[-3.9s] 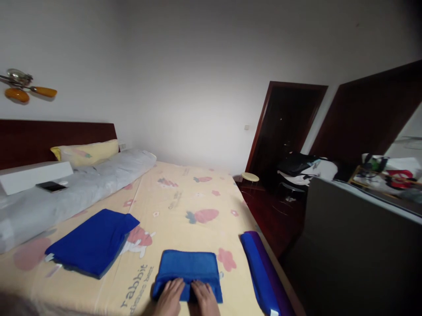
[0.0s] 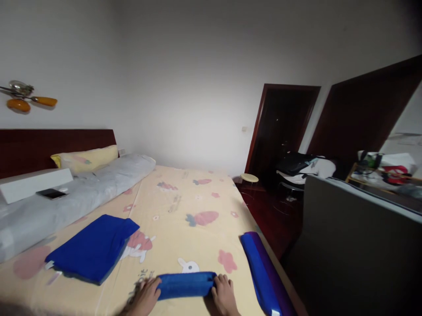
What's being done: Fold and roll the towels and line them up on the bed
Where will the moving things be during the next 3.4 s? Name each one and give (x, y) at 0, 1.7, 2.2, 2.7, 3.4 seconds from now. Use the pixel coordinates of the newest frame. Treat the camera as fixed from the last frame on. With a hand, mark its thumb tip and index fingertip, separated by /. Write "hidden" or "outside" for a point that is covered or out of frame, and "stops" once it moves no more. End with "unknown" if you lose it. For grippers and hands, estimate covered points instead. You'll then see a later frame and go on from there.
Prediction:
small teal-blue towel: (187, 284) (188, 280) (187, 266) (199, 291) (242, 249)
left hand: (154, 291)/(161, 283) (171, 290)/(174, 268) (161, 287)/(168, 274) unknown
right hand: (216, 287)/(213, 282) (203, 289)/(204, 268) (211, 261)/(208, 257) (203, 272)/(201, 263) (254, 229)/(251, 224)

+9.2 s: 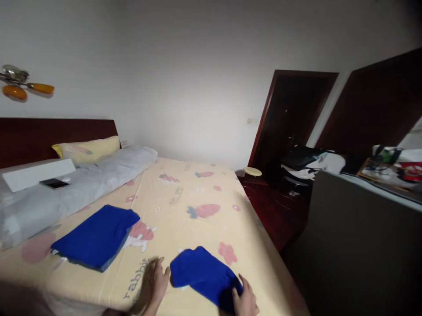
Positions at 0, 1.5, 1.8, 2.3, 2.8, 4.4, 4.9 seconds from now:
large royal blue towel: (206, 275) (220, 289) (221, 290) (218, 290) (201, 290) (199, 262) (198, 264)
left hand: (175, 266)/(172, 264) (200, 268)/(203, 263) (197, 266)/(200, 263) (197, 270)/(198, 266) unknown
right hand: (233, 288)/(234, 275) (205, 282)/(201, 270) (211, 277)/(207, 269) (210, 275)/(210, 283) (267, 269)/(260, 269) unknown

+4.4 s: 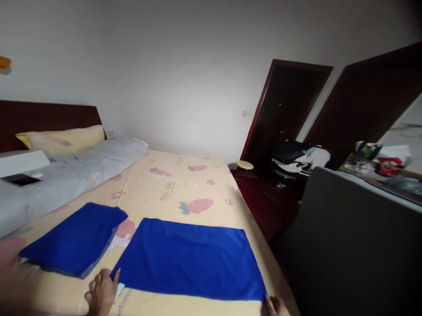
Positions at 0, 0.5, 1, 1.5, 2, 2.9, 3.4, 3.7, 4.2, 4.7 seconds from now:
large royal blue towel: (191, 258) (190, 260) (188, 266) (189, 267) (190, 265) (189, 258) (190, 248) stops
left hand: (116, 267)/(111, 272) (106, 277)/(102, 291) (132, 268)/(130, 255) (158, 275)/(157, 259) (160, 272)/(162, 256) (149, 270)/(151, 255) (165, 236)/(167, 226) (142, 233)/(140, 223) (191, 243)/(196, 232) (141, 235)/(136, 225)

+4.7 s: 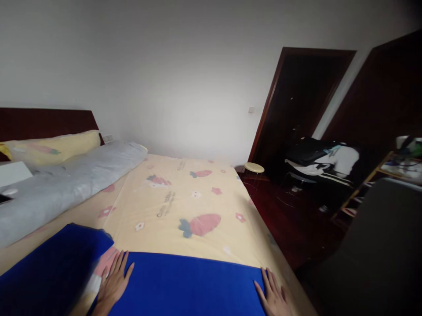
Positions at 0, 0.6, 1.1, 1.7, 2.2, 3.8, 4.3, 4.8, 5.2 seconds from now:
large royal blue towel: (194, 288) (190, 302) outside outside outside (189, 299) (189, 296) (201, 307) (190, 276)
left hand: (129, 267)/(125, 253) outside/(168, 299) outside outside outside (197, 267)/(202, 256) (197, 258)/(196, 255) (183, 209)/(181, 211) (129, 205)/(130, 199)
right hand: (258, 284)/(264, 268) outside/(215, 305) unknown

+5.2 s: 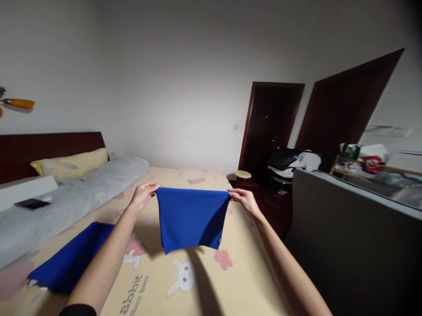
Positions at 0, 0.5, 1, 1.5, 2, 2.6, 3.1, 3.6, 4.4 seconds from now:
large royal blue towel: (193, 218) (190, 221) (193, 220) (188, 218) (194, 231) (193, 272) (193, 274) (193, 274) (194, 267)
left hand: (160, 186)/(157, 186) (156, 188)/(154, 185) (157, 191)/(156, 193) (163, 189)/(160, 192) (163, 241)/(161, 243) (156, 315)/outside (189, 309)/(194, 286) (176, 301)/(178, 280) (183, 277)/(190, 261)
right hand: (229, 193)/(228, 191) (225, 190)/(227, 189) (228, 190)/(230, 194) (216, 186)/(218, 192) (226, 236)/(228, 240) (232, 312)/outside (196, 307)/(193, 286) (210, 303)/(209, 284) (196, 279)/(194, 261)

